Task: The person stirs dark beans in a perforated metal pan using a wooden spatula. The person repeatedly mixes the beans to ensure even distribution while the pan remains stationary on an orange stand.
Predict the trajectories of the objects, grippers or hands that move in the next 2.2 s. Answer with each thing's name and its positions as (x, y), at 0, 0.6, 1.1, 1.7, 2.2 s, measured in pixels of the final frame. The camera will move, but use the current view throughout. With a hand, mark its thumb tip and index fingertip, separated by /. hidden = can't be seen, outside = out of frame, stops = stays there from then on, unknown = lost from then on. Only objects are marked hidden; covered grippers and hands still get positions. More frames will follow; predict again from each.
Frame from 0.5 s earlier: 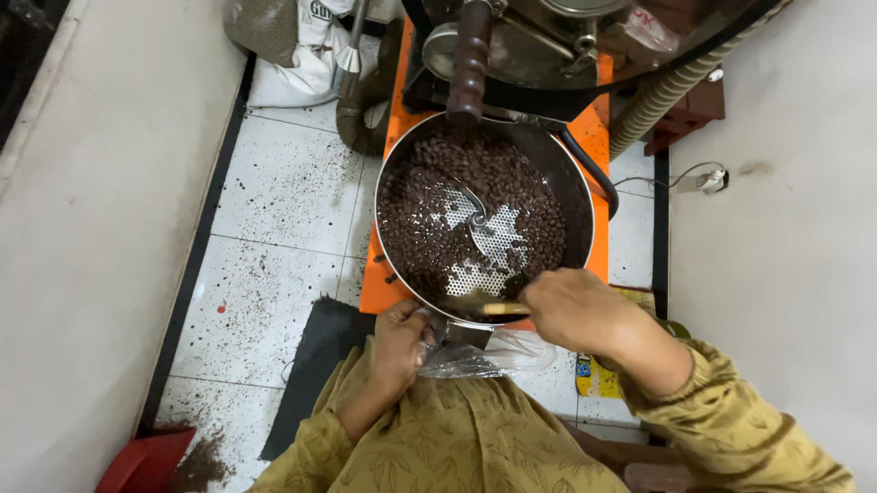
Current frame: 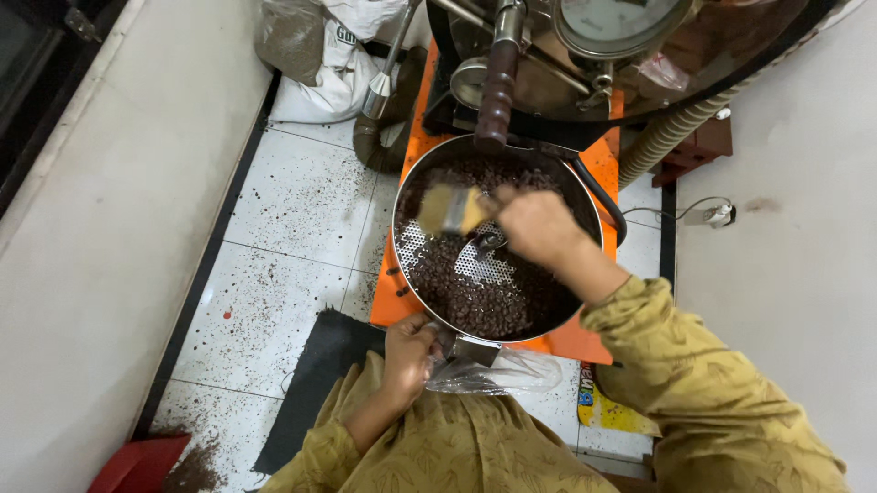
wooden-handled flat brush: (462, 210) (558, 263) (541, 259) (542, 281) (457, 270)
right hand: (509, 225)/(507, 227) (609, 275)/(619, 286) (573, 281)/(577, 294) (582, 295)/(584, 317) (500, 302)/(505, 307)

